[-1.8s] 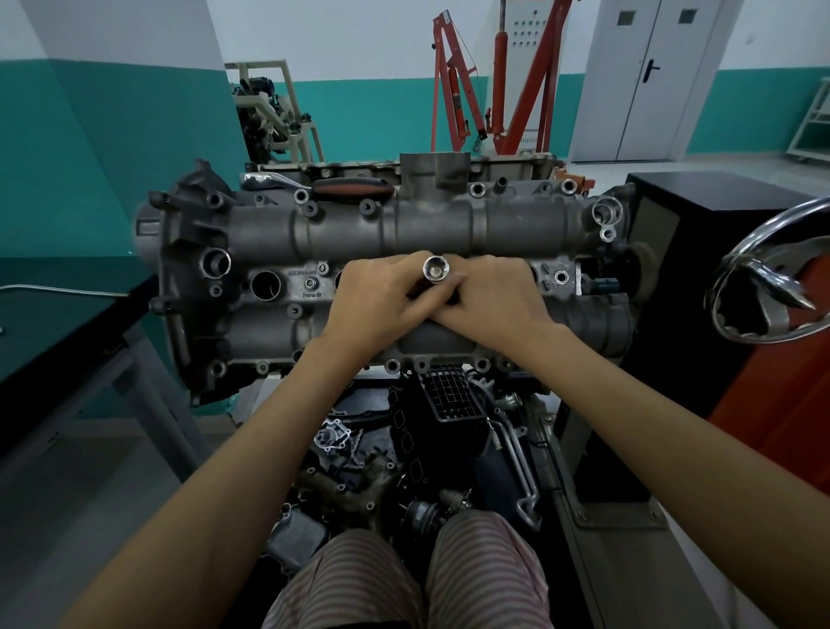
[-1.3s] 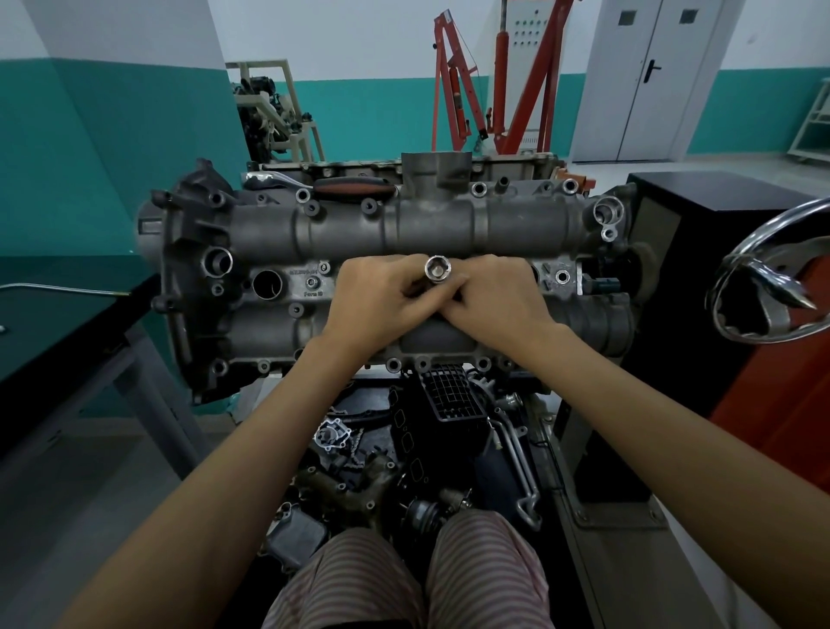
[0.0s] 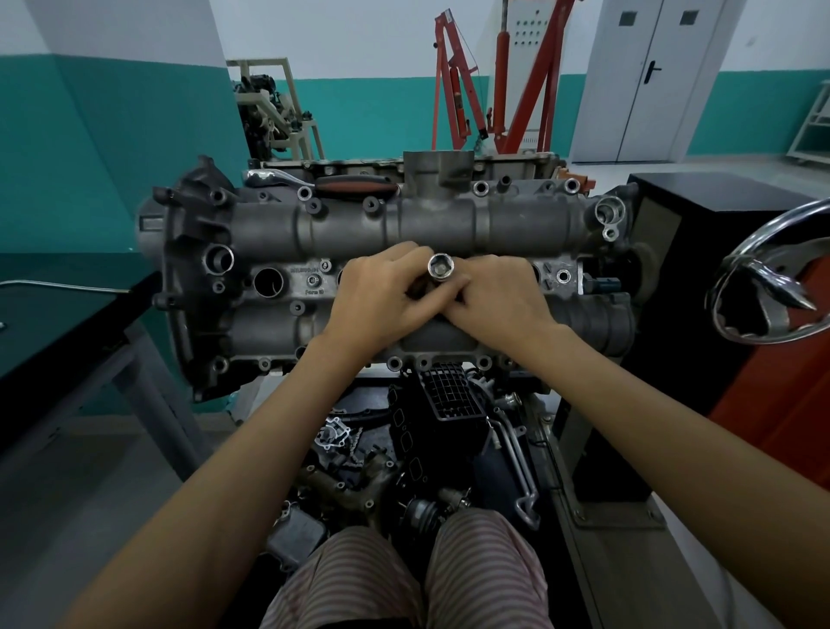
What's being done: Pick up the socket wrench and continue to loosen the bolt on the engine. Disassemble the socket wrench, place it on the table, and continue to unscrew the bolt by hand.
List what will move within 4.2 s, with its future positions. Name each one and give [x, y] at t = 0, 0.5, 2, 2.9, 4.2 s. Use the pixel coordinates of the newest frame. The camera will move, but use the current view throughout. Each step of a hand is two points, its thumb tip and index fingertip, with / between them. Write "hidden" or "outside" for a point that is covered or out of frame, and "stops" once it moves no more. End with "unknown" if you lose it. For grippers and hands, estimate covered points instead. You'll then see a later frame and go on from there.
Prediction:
chrome socket with extension bar: [440, 268] [442, 267] [439, 263] [435, 264] [304, 257]
left hand: [455, 266]/[422, 282] [454, 265]/[421, 279] [451, 264]/[426, 276] [460, 261]/[420, 274] [220, 183]/[244, 240]
right hand: [425, 278]/[446, 276] [430, 281]/[447, 277] [424, 285]/[451, 271] [429, 283]/[450, 272] [421, 256]/[390, 270]

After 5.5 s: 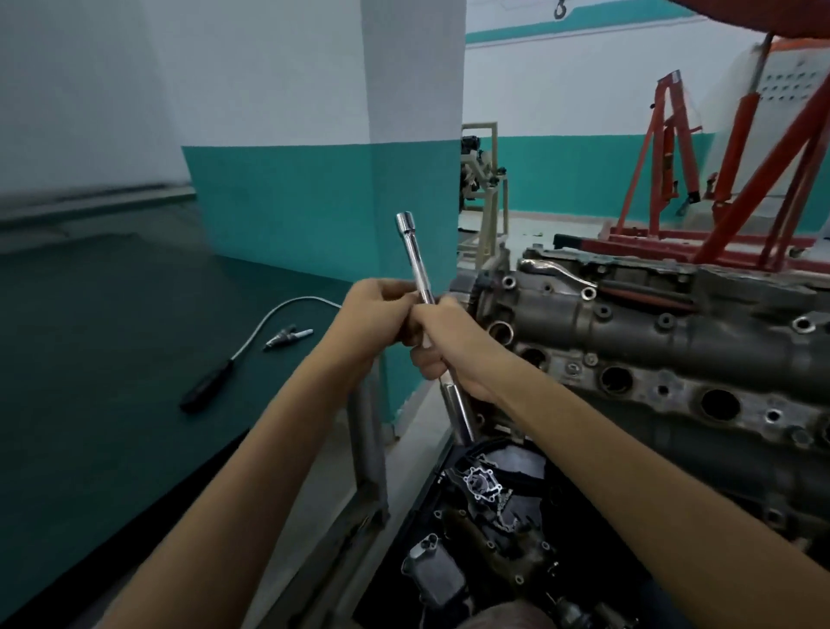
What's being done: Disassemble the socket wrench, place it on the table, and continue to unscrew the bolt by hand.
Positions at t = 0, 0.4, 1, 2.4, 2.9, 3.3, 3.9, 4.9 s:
chrome socket with extension bar: [434, 327] [329, 344] [300, 352] outside outside outside outside outside
spark plug: hidden [275, 296] [285, 325] hidden hidden hidden hidden hidden
left hand: [423, 301]/[442, 305] [284, 288]/[288, 285] [277, 325]/[286, 326] outside outside outside outside outside
right hand: [413, 324]/[420, 314] [317, 332]/[315, 328] [295, 342]/[288, 336] outside outside [829, 433]/outside outside [824, 433]/outside

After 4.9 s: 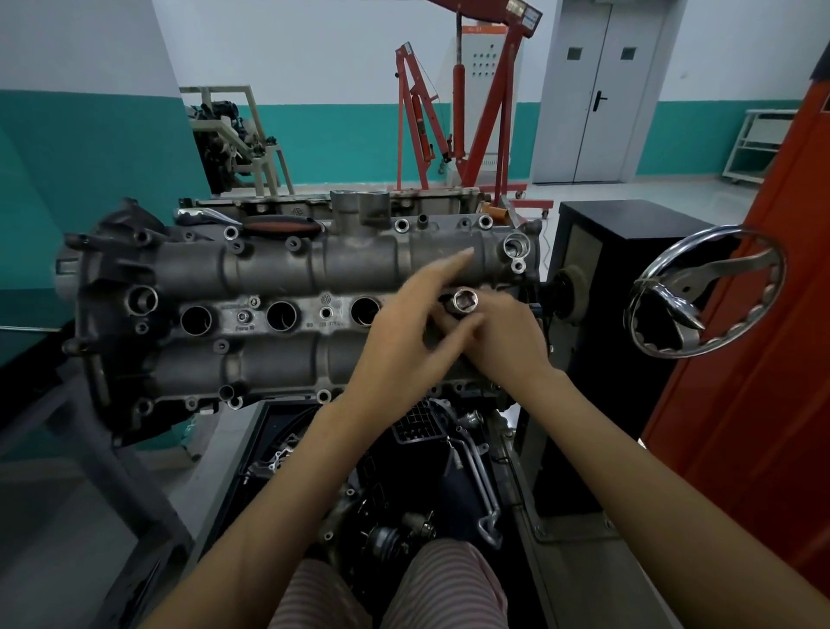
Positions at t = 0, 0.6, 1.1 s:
left hand: [480, 312]/[474, 262] [468, 302]/[454, 293] [488, 291]/[461, 286]

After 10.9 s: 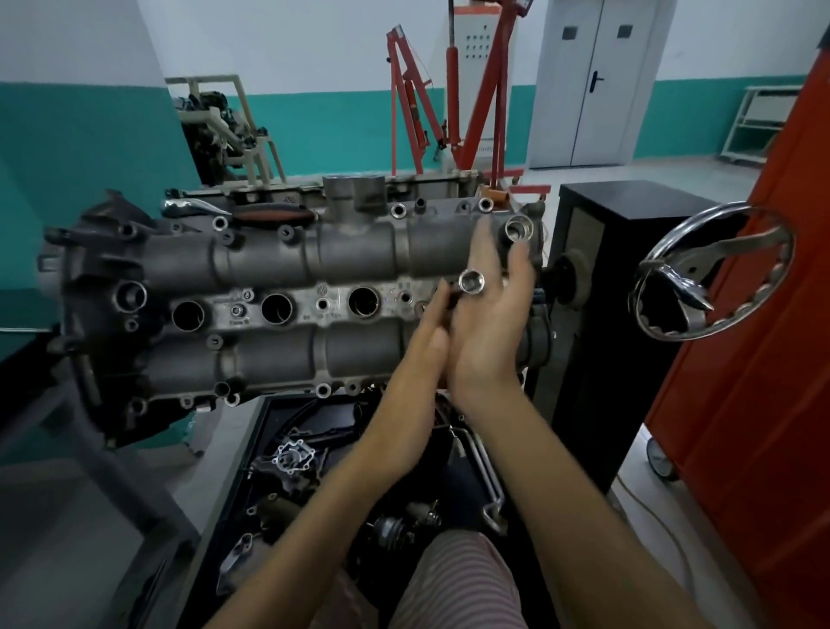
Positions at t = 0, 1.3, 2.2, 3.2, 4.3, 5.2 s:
left hand: [453, 316]/[458, 280] [474, 284]/[444, 280] [474, 279]/[436, 300] [475, 284]/[437, 303] [469, 284]/[442, 291] [470, 285]/[434, 302]
right hand: [505, 231]/[480, 212] [446, 296]/[463, 305] [442, 300]/[458, 304] [449, 301]/[462, 312] [444, 298]/[457, 289] [447, 302]/[464, 306]

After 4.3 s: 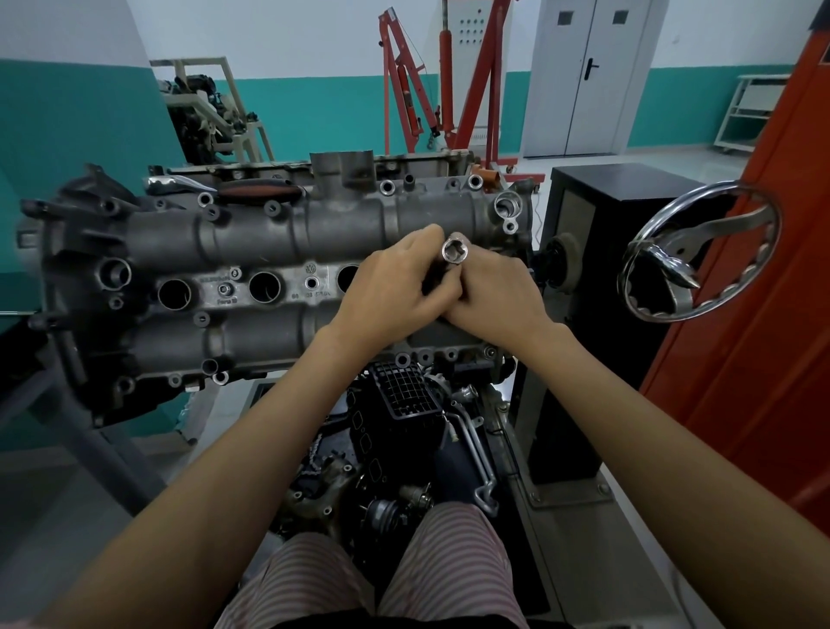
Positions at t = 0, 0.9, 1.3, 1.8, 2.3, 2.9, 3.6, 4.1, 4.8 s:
left hand: [457, 260]/[430, 268] [459, 261]/[423, 279] [460, 260]/[429, 273] [459, 259]/[424, 276] [450, 268]/[425, 285] [454, 267]/[429, 279] [453, 263]/[424, 283] [453, 264]/[428, 278] [457, 268]/[436, 265]
right hand: [433, 276]/[447, 267] [436, 281]/[453, 284] [436, 281]/[449, 271] [434, 280]/[453, 280] [443, 282]/[455, 285] [437, 281]/[457, 268] stops

